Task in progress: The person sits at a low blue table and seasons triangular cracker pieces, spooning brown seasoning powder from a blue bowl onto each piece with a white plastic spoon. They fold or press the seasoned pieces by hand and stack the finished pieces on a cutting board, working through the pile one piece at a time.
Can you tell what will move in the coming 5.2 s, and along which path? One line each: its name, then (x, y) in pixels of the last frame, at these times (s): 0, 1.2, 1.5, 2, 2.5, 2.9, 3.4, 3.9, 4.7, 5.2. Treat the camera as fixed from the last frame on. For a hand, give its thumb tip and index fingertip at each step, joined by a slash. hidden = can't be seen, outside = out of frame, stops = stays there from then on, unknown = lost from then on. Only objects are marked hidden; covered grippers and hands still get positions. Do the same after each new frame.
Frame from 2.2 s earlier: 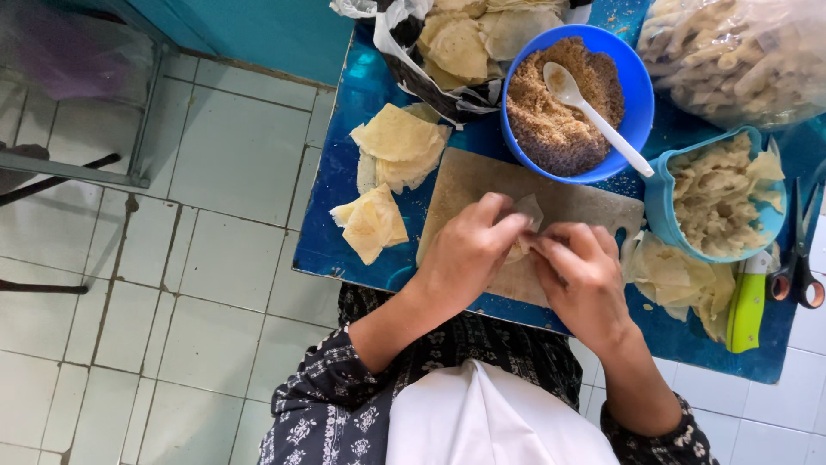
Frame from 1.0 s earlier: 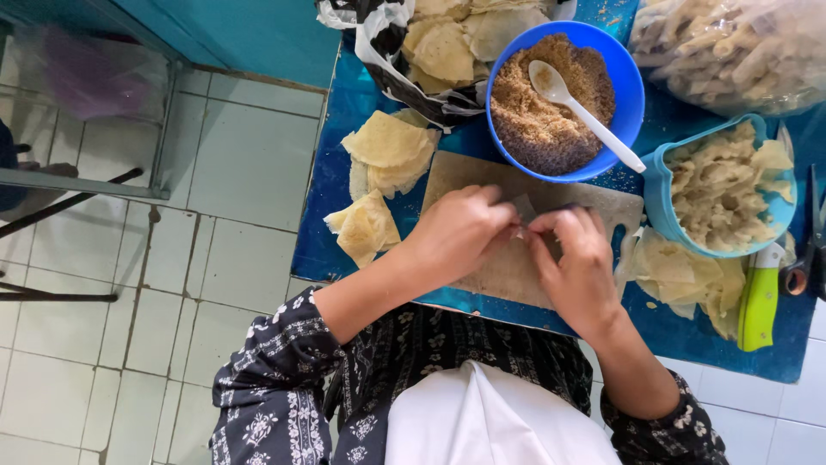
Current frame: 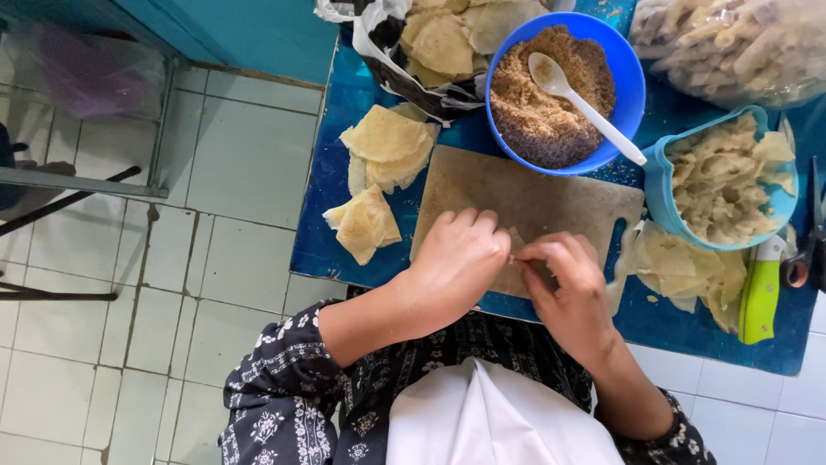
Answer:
small rolled pastry wrapper: (512, 251) (514, 251) (512, 253) (512, 227) outside hidden hidden hidden hidden hidden
blue bowl of brown seasoning: (565, 93) (565, 93) (565, 93) (565, 93) (565, 93) (566, 94) (600, 54) stops
pale triangular pastry wrapper: hidden hidden hidden hidden hidden hidden (381, 127) (391, 104) (516, 237) (547, 274)
left hand: (487, 261)/(492, 251) (495, 277)/(505, 245) (498, 264)/(503, 250) (477, 232)/(478, 185) (416, 212)/(406, 171) (392, 189)/(376, 158) (385, 150)/(377, 136) (382, 120)/(381, 115) (508, 256)/(511, 245) (542, 281)/(539, 270)
right hand: (522, 266)/(523, 251) (523, 276)/(522, 251) (520, 269)/(523, 252) (518, 247)/(523, 219) outside (543, 185)/(551, 167) (585, 166)/(596, 137) (474, 189)/(472, 169) (519, 277)/(536, 255) (558, 264)/(556, 252)

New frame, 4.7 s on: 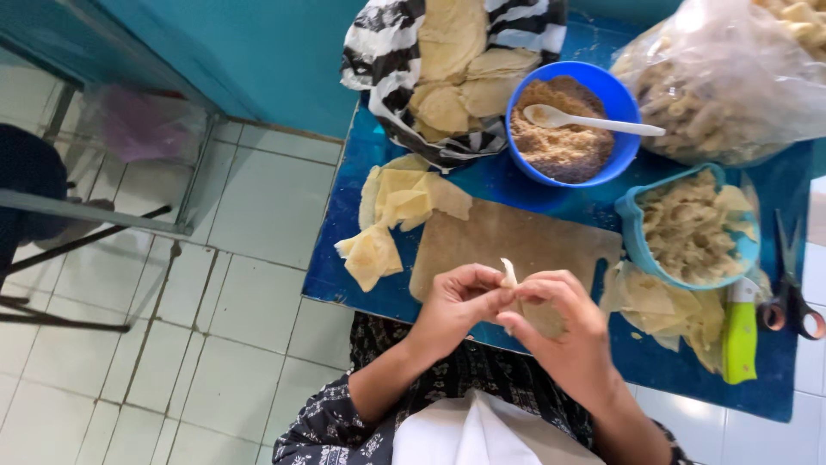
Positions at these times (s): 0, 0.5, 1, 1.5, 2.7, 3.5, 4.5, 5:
pale triangular pastry wrapper: (508, 275) (543, 317) (520, 328) (525, 324) (473, 358) (471, 253) (447, 239) (447, 239)
yellow triangular pastry wrapper: hidden hidden hidden hidden hidden (410, 198) (468, 191) (499, 197)
left hand: (503, 294)/(507, 284) (534, 318)/(531, 308) (516, 322)/(512, 311) (519, 341)/(516, 329) (471, 318)/(497, 314) (461, 249)/(456, 234) (468, 187)/(478, 183) (440, 198)/(446, 171)
right hand: (511, 312)/(526, 291) (551, 304)/(549, 294) (528, 307)/(523, 297) (541, 326)/(535, 321) (514, 335)/(518, 332) (502, 245)/(503, 241) (476, 186)/(481, 171) (511, 181)/(501, 176)

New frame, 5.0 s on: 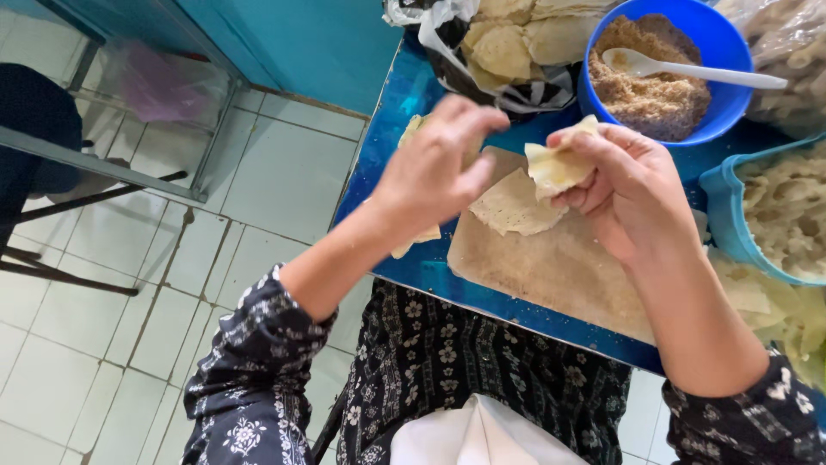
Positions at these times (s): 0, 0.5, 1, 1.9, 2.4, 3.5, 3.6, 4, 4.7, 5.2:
yellow triangular pastry wrapper: (560, 161) (533, 246) (513, 217) (511, 203) stops
yellow triangular pastry wrapper: hidden hidden hidden (526, 257) (513, 230) (506, 227) stops
pale triangular pastry wrapper: hidden hidden hidden (447, 149) (447, 149) (455, 144) (454, 144) (449, 145) (420, 131) (501, 194)
thin translucent pastry wrapper: hidden hidden hidden hidden hidden (488, 138) (503, 127) (488, 139) (492, 113) (479, 121)
left hand: (490, 159)/(500, 128) (507, 247)/(507, 240) (495, 222)/(482, 224) (499, 255)/(495, 222) (492, 250)/(496, 229) (444, 139)/(442, 127) (441, 142)/(440, 125) (474, 153)/(460, 96) (387, 114)/(397, 112) (476, 221)/(469, 176)
right hand: (578, 142)/(563, 138) (551, 236)/(551, 229) (532, 212)/(542, 197) (555, 255)/(553, 244) (531, 237)/(542, 225) (493, 117)/(495, 109) (512, 107)/(508, 100) (501, 130)/(493, 107) (511, 102)/(512, 85) (524, 187)/(513, 178)

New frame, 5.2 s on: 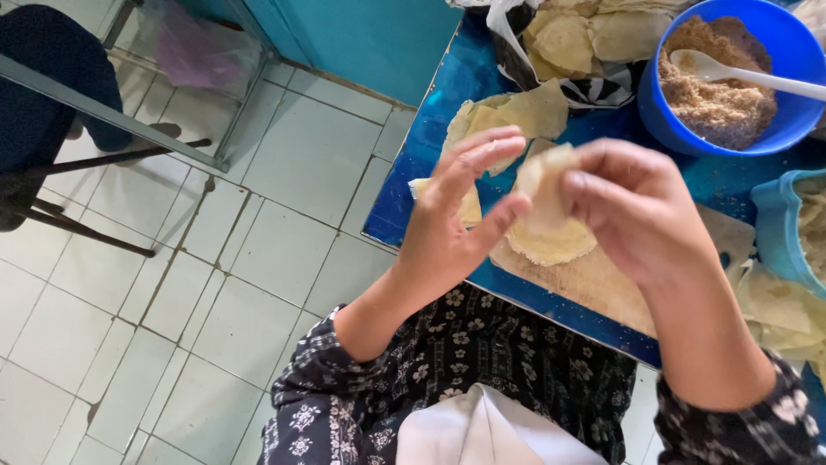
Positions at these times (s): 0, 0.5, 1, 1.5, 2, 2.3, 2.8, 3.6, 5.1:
pale triangular pastry wrapper: (547, 187) (548, 251) (538, 246) stops
thin translucent pastry wrapper: (537, 110) (537, 110) (537, 110) (544, 104) (563, 261) (547, 302) (543, 286) (537, 256) (537, 256)
pale triangular pastry wrapper: hidden hidden hidden hidden hidden hidden hidden (551, 321) (541, 271)
left hand: (525, 210)/(524, 165) (529, 249)/(522, 241) (492, 176)/(483, 168) (536, 107)/(520, 101) (544, 271)/(548, 233) (538, 297)/(537, 290) (528, 282)/(525, 266) (544, 320)/(557, 310) (487, 273)/(490, 261)
right hand: (572, 182)/(561, 172) (557, 254)/(571, 225) (564, 247)/(565, 241) (587, 228)/(589, 210) (593, 272)/(595, 240) (576, 314)/(569, 289) (561, 299)/(568, 290) (574, 308)/(559, 295) (751, 308)/(792, 307)

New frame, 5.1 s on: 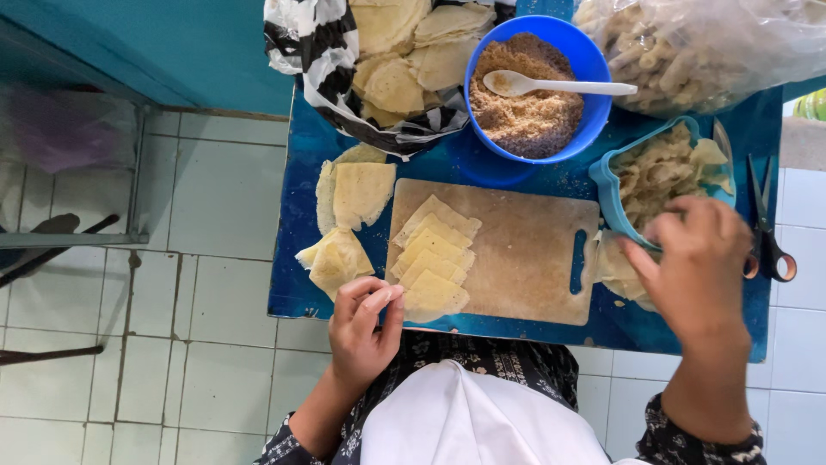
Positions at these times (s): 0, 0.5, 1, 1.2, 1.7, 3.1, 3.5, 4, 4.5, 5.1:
left hand: (399, 295)/(395, 288) (403, 297)/(396, 291) (431, 311)/(428, 306) (434, 310)/(429, 299) stops
right hand: (624, 248)/(652, 240) (640, 260)/(670, 248) (506, 294)/(478, 272) (488, 292)/(438, 266) (508, 284)/(447, 264) (513, 248)/(449, 216) (518, 249)/(456, 216) (504, 228)/(447, 198) (511, 261)/(446, 244) (514, 229)/(470, 202)

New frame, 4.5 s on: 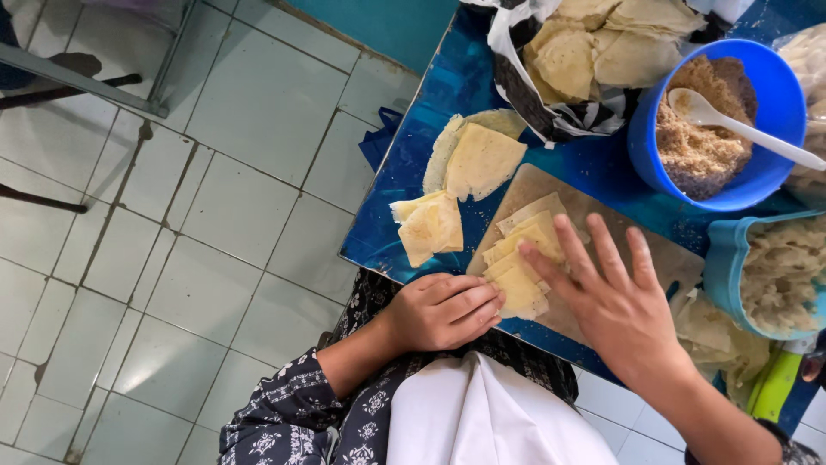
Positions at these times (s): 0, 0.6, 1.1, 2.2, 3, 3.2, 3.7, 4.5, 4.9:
pale triangular pastry wrapper: (520, 296) (520, 296) (520, 296) (520, 296) (520, 296) (520, 296) (520, 296) (520, 256) (592, 285)
left hand: (496, 309)/(503, 298) (496, 310)/(502, 296) (497, 309)/(504, 297) (496, 310)/(503, 298) (488, 307)/(493, 294) (487, 312)/(492, 290) (475, 300)/(492, 288) (486, 252)/(485, 241) (478, 252)/(479, 242)
right hand: (583, 284)/(526, 244) (603, 256)/(572, 212) (607, 240)/(563, 190) (591, 250)/(547, 198) (687, 352)/(740, 323) (734, 375)/(763, 340) (550, 293)/(577, 257) (535, 286)/(573, 236) (633, 300)/(687, 260)

